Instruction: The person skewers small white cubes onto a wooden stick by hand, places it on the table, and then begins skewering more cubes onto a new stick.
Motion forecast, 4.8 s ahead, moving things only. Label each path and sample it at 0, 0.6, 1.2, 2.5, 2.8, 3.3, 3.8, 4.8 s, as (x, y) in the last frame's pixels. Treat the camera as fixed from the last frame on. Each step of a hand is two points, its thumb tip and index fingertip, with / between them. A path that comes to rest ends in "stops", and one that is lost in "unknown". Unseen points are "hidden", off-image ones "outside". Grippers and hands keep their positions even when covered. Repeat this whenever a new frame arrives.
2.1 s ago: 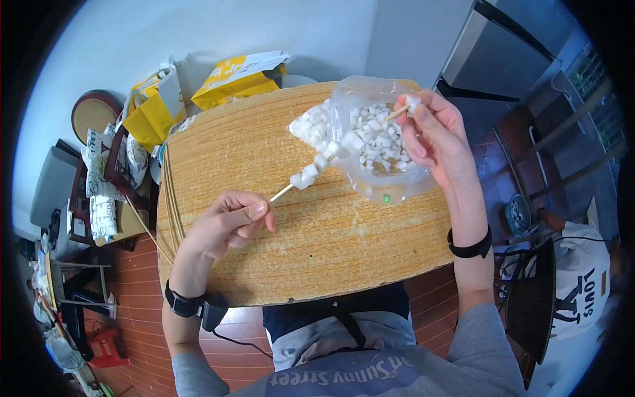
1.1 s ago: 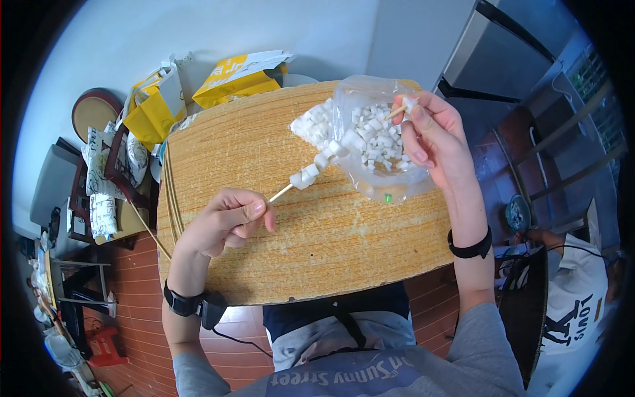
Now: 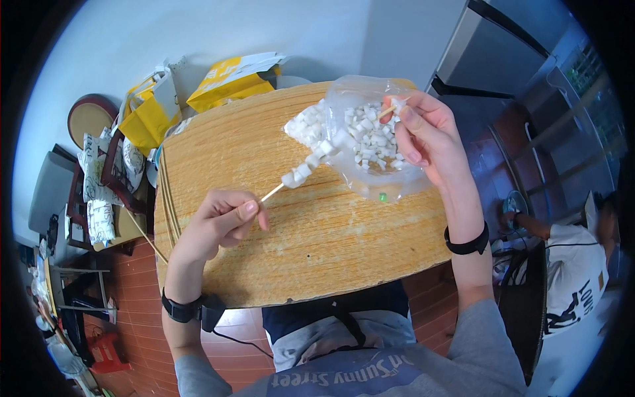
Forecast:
wooden skewer loaded with white cubes: (322, 151) (320, 143) (317, 143) (319, 134) (321, 139) (308, 121) (309, 121) (313, 125)
small white cube: (399, 103) (396, 102) (392, 104) (376, 104) (376, 111) (363, 89) (362, 89) (364, 94)
left hand: (255, 201)/(262, 225) (257, 194)/(259, 202) (250, 192)/(250, 194) (250, 184)/(249, 178) (251, 184)/(252, 181) (245, 183)/(246, 179) (248, 183)/(247, 178) (250, 184)/(249, 180)
right hand: (406, 107)/(387, 105) (404, 106)/(391, 108) (400, 109)/(386, 111) (384, 112)/(364, 110) (388, 108)/(368, 107) (393, 101)/(377, 103) (385, 141)/(381, 136) (385, 120)/(383, 112)

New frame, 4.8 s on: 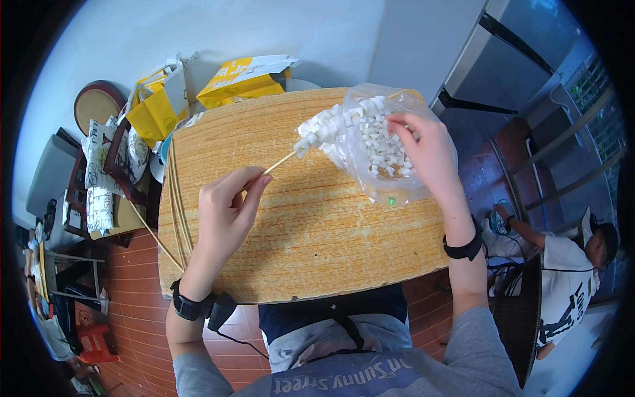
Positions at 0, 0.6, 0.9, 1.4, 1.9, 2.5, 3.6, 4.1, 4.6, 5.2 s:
small white cube: (379, 102) (384, 111) (384, 110) (384, 110) (384, 110) (385, 111) (385, 112) (383, 114) (381, 115) (377, 115)
small white wedge-shaped cube: hidden (420, 97) (421, 96) hidden hidden (419, 99) (421, 100) (418, 101) (415, 103) (407, 105)
right hand: (395, 128)/(393, 121) (426, 98)/(413, 86) (426, 99)/(411, 91) unknown

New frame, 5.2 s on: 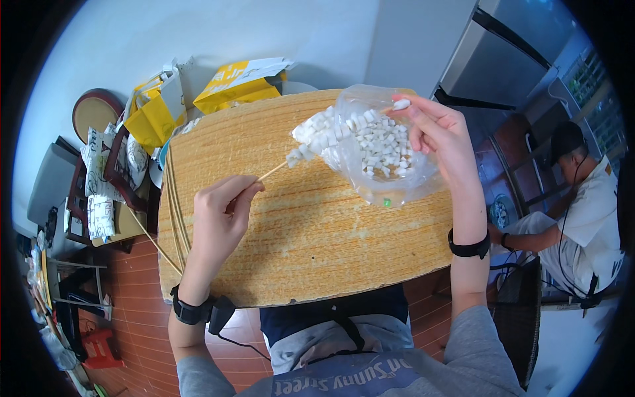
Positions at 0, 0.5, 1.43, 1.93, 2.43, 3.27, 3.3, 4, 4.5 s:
wooden skewer loaded with white cubes: (320, 140) (327, 148) (336, 152) (330, 148) (331, 148) (336, 146) (335, 145) (344, 156) (342, 156)
small white cube: (370, 115) (375, 127) (378, 122) (376, 121) (378, 119) (380, 115) (378, 112) (387, 123) (384, 125)
small white wedge-shaped cube: (401, 104) (404, 115) (407, 107) (407, 106) (406, 107) (410, 101) (408, 98) (415, 106) (411, 110)
left hand: (251, 187)/(256, 185) (256, 188)/(260, 186) (270, 200)/(275, 219) (269, 195)/(274, 203) unknown
right hand: (410, 109)/(395, 102) (410, 113)/(398, 113) (414, 104)/(396, 105) (412, 106)/(395, 104) (411, 107)/(394, 106) (414, 107)/(395, 96) (418, 106)/(399, 92) (420, 116)/(411, 95) (417, 119)/(409, 104)

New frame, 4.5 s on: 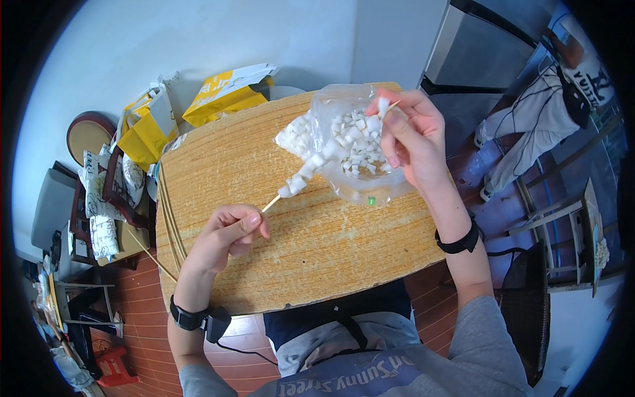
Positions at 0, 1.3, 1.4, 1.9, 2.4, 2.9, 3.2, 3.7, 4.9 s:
wooden skewer loaded with white cubes: (317, 160) (300, 136) (295, 130) (286, 120) (287, 122) (283, 120) (287, 122) (313, 137) (316, 147)
small white cube: (361, 123) (331, 100) (324, 96) (311, 82) (315, 84) (310, 80) (315, 83) (356, 101) (361, 111)
small white wedge-shaped cube: (383, 105) (337, 88) (329, 85) (319, 67) (324, 68) (319, 62) (323, 65) (361, 88) (369, 100)
left hand: (257, 215)/(263, 237) (247, 204)/(258, 234) (246, 200)/(261, 227) (241, 193)/(255, 214) (241, 191)/(258, 210) (239, 190)/(257, 209) (244, 190)/(258, 210) (253, 198)/(266, 217) (261, 204)/(271, 218)
right hand: (390, 114)/(381, 99) (376, 150)/(378, 141) (377, 150)/(379, 141) (380, 139)/(381, 137) (352, 137)/(347, 128) (350, 137)/(348, 135) (354, 137)/(350, 131) (391, 92)/(381, 77) (394, 94)/(385, 87)

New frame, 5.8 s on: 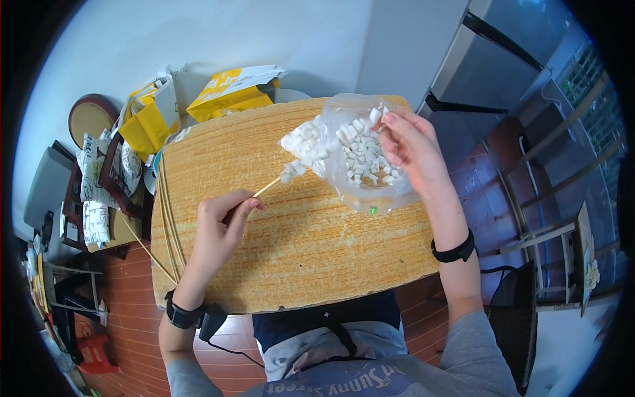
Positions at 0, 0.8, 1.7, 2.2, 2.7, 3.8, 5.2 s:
wooden skewer loaded with white cubes: (317, 150) (312, 137) (312, 136) (311, 135) (320, 147) (322, 155) (327, 146)
small white cube: (359, 125) (353, 109) (353, 107) (352, 106) (362, 120) (363, 127) (364, 116)
small white wedge-shaped cube: (375, 116) (362, 98) (362, 95) (359, 94) (371, 109) (373, 118) (369, 105)
small white angular cube: (386, 113) (375, 96) (375, 94) (372, 93) (383, 108) (384, 113) (393, 99)
left hand: (256, 200)/(258, 211) (255, 195)/(264, 212) (254, 194)/(264, 210) (253, 196)/(262, 214) (258, 201)/(265, 217) (259, 205)/(259, 217) (271, 202)/(279, 222)
right hand: (383, 122)/(377, 123) (386, 114)/(381, 117) (388, 117)/(379, 113) (389, 120)/(383, 122) (391, 110)/(384, 106) (388, 122)/(385, 119) (397, 104)/(387, 102)

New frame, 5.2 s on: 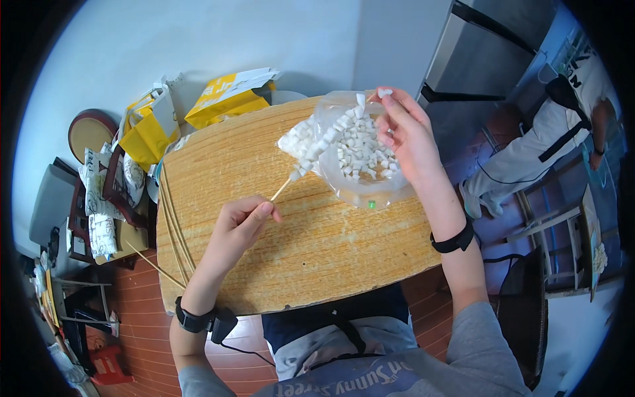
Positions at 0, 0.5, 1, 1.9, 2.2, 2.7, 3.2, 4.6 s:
wooden skewer loaded with white cubes: (321, 144) (322, 145) (321, 150) (318, 151) (313, 149) (316, 159) (318, 152) (317, 151)
small white wedge-shaped cube: (360, 100) (361, 102) (364, 106) (364, 110) (362, 112) (365, 113) (369, 107) hidden
small white angular cube: (384, 92) (381, 95) (384, 97) (380, 106) (375, 108) (381, 111) (384, 103) hidden
left hand: (270, 203)/(279, 222) (269, 204)/(279, 223) (269, 205)/(275, 224) (262, 207)/(264, 220) (247, 200)/(247, 205) (257, 208)/(258, 233) (260, 207)/(260, 225) (260, 205)/(258, 221)
right hand: (388, 98)/(379, 96) (387, 97)/(374, 96) (391, 100)/(377, 97) (383, 111)/(370, 104) (378, 113)/(368, 109) (382, 118)/(372, 109) (388, 109)/(376, 101) (374, 117)/(370, 119)

